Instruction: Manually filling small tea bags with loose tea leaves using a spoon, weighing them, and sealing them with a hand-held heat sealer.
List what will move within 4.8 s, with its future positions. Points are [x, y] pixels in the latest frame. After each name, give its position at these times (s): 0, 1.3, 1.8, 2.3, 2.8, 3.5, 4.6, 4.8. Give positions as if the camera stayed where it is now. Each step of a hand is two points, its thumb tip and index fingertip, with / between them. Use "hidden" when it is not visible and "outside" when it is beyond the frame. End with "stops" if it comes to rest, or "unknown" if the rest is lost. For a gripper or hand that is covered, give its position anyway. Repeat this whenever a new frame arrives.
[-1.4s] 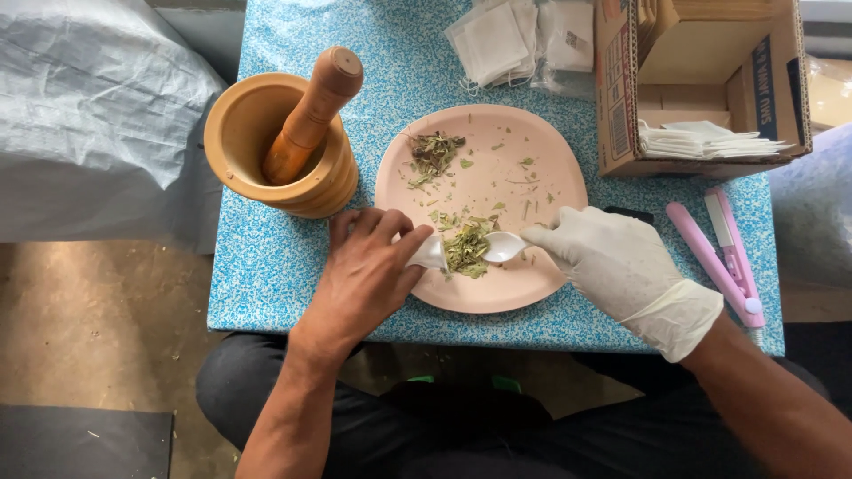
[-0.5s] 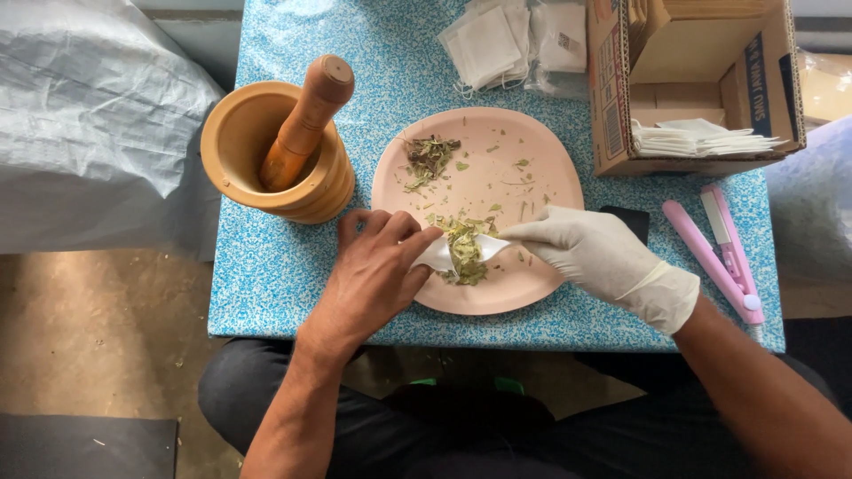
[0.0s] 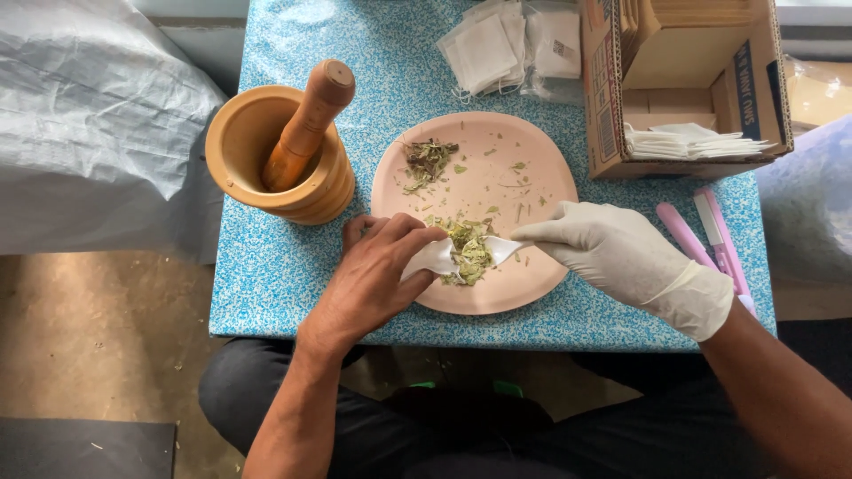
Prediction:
white plastic spoon: [503, 247] [472, 241] [461, 238] [500, 188] [474, 219] [527, 239] [479, 248] [504, 238]
white tea bag: [431, 257] [443, 251] [435, 246] [407, 230] [389, 231] [403, 268] [434, 261] [423, 252]
pile of green tea leaves: [469, 251] [463, 263] [455, 266] [459, 259] [459, 259] [459, 259] [463, 261] [468, 252]
left hand: [433, 276]/[447, 235] [445, 277]/[450, 201] [435, 273]/[441, 208] [431, 254]/[427, 207] [415, 260]/[403, 211] [394, 288]/[409, 241] [425, 284]/[432, 242] [422, 276]/[434, 220]
right hand: [538, 239]/[509, 231] [536, 231]/[524, 257] [517, 210]/[517, 249] [546, 185]/[539, 175] [504, 205]/[498, 211] [576, 229]/[560, 231] [511, 238]/[495, 240] [544, 227]/[521, 226]

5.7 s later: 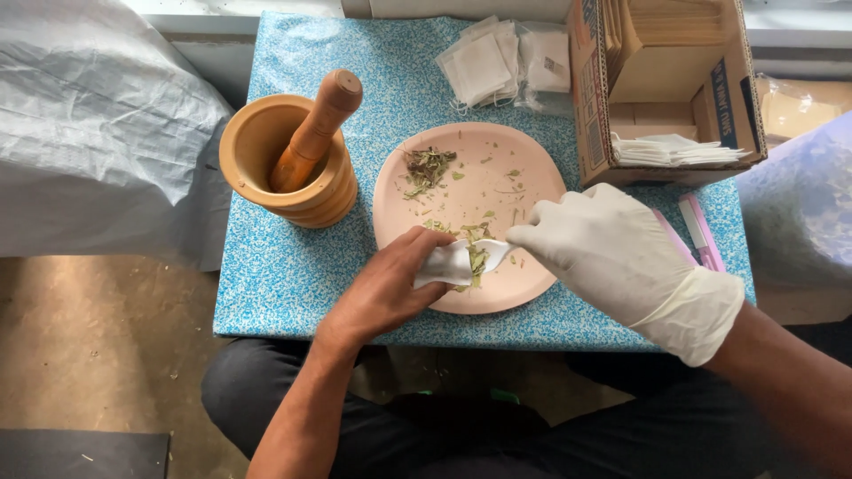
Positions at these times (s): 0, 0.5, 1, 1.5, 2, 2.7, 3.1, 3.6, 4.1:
white plastic spoon: [497, 250] [472, 242] [468, 219] [474, 212] [515, 158] [494, 261] [497, 263] stops
white tea bag: [447, 265] [444, 255] [436, 230] [449, 234] [436, 224] [431, 223] [460, 243] [485, 232] [484, 221]
pile of green tea leaves: [477, 257] [464, 266] [459, 258] [457, 268] stops
left hand: [447, 286]/[454, 247] [444, 281]/[449, 230] [446, 252]/[441, 213] [459, 271]/[457, 204] [439, 251]/[440, 204] [442, 248]/[435, 190] [468, 270]/[467, 225] [463, 256]/[469, 224] [457, 244]/[462, 201]
right hand: [549, 239]/[509, 240] [528, 218]/[524, 247] [492, 201]/[532, 229] [517, 190]/[519, 204] [572, 160]/[565, 148] [522, 279]/[520, 269] [477, 280]/[481, 244] [501, 232]/[497, 219] [482, 232]/[488, 232]

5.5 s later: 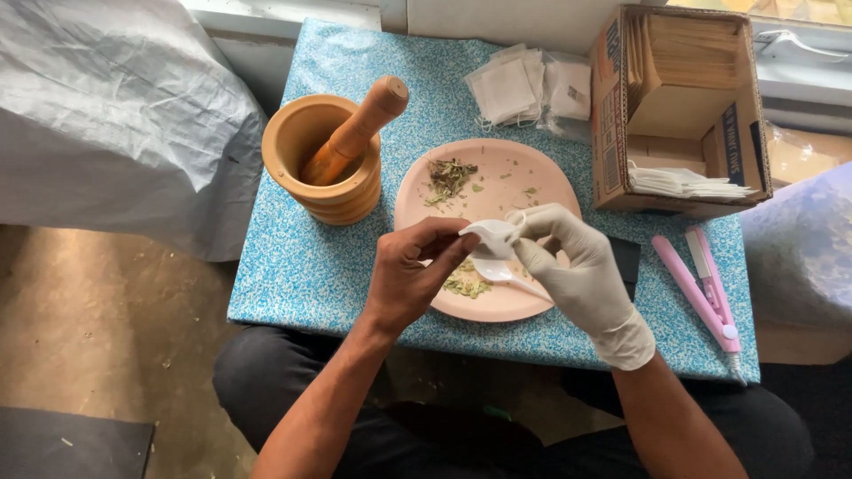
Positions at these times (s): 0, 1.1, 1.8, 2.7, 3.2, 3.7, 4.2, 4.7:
white plastic spoon: [511, 277] [511, 277] hidden [506, 266] [479, 216] [500, 261] [498, 264] [491, 253]
white tea bag: [491, 238] [491, 246] [495, 250] [421, 226] [413, 233] [400, 244] [400, 253] [397, 251]
left hand: [473, 240]/[474, 230] [486, 260]/[474, 256] [493, 264]/[478, 203] [424, 246]/[411, 171] [425, 256]/[415, 193] [406, 269]/[401, 216] [402, 276]/[401, 214] [396, 270]/[393, 210]
right hand: [510, 236]/[507, 234] [500, 247]/[506, 234] [489, 252]/[486, 237] [531, 277]/[540, 274] [502, 218]/[501, 212] [533, 261]/[530, 255] [531, 261]/[530, 261] [516, 261]/[516, 250]

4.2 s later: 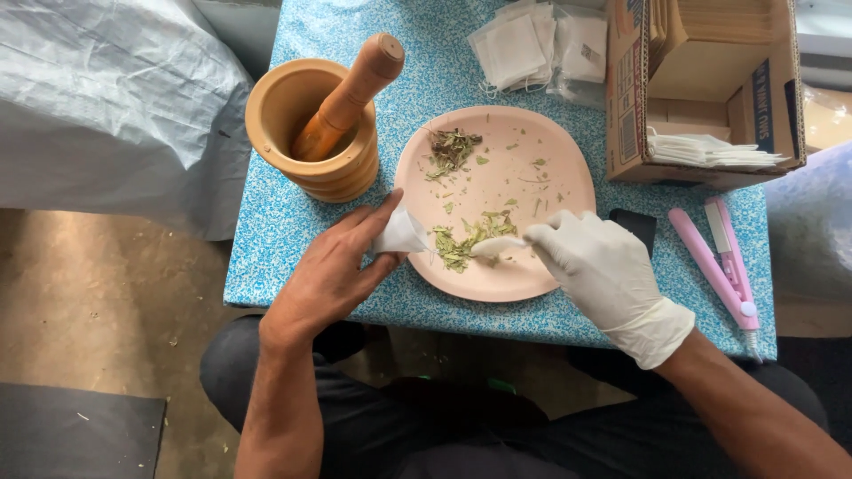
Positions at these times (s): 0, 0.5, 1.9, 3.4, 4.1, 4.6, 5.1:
white plastic spoon: [503, 243] [496, 232] [502, 231] [516, 224] [539, 206] [563, 171] [505, 239]
white tea bag: [399, 233] [396, 231] [448, 231] [489, 240] [498, 225] [489, 213] [476, 181]
left hand: [402, 257]/[399, 191] [395, 251]/[391, 187] [433, 247]/[431, 207] [477, 270]/[502, 197] [479, 248]/[502, 218] [472, 234]/[487, 228] [458, 209]/[469, 175]
right hand: [539, 239]/[537, 239] [523, 239]/[523, 227] [528, 233]/[518, 227] [569, 195]/[568, 227] [602, 190]/[576, 196] [606, 178]/[605, 155] [537, 258]/[532, 245]

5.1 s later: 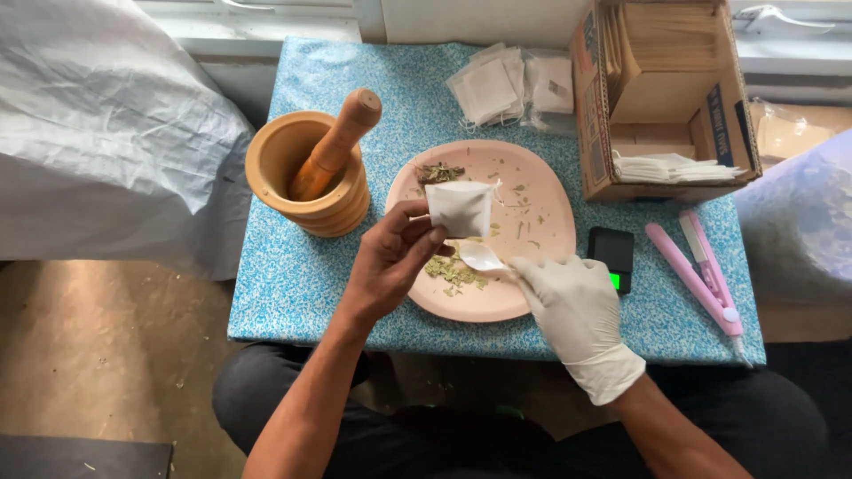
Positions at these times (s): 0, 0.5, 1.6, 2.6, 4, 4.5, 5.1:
white tea bag: [459, 209] [493, 228] [488, 224] [493, 235] [631, 243] stops
pink heat sealer: [700, 275] [700, 275] [700, 275] [700, 275] [707, 262] stops
left hand: [439, 235]/[447, 204] [472, 251]/[478, 210] [463, 236]/[463, 224] [465, 244]/[471, 230] [407, 212]/[417, 195] [416, 214]/[424, 201] [419, 215]/[429, 203]
right hand: [521, 276]/[515, 265] [507, 238]/[508, 229] [504, 217]/[504, 218] [516, 228]/[509, 213] [679, 289]/[723, 239] [722, 268]/[746, 246] [666, 259]/[644, 242]

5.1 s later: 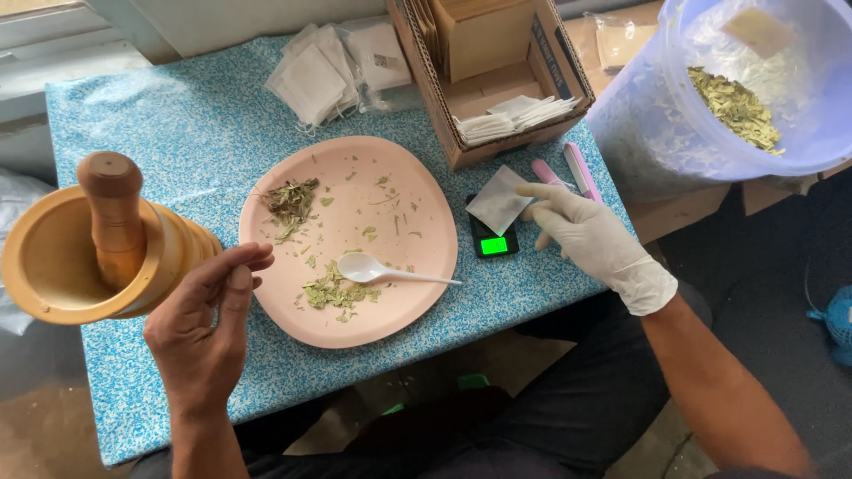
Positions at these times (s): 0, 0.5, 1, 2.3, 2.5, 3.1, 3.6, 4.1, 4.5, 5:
white plastic spoon: [389, 271] [389, 271] [389, 271] [381, 264] [386, 257] [381, 257] [377, 260] [381, 266] [383, 264] [389, 249]
white tea bag: [499, 200] [470, 188] [298, 260] [294, 278] [303, 275] [329, 277] [332, 282] [336, 281] [345, 278] [348, 264]
left hand: [244, 266]/[253, 247] [305, 283]/[303, 254] [303, 290]/[222, 236] [284, 302]/[245, 235] [284, 299]/[267, 239] [308, 301]/[291, 238] [326, 320]/[296, 240] [294, 284]/[272, 218] [302, 280]/[287, 220] [310, 285]/[307, 237]
right hand: [534, 209]/[513, 196] [506, 226]/[473, 205] [348, 321]/[301, 291] [407, 281]/[413, 257] [424, 256]/[420, 247] [416, 246]/[406, 238] [404, 251]/[394, 243] [395, 260]/[378, 260] [388, 259]/[373, 258] [407, 244]/[391, 240]

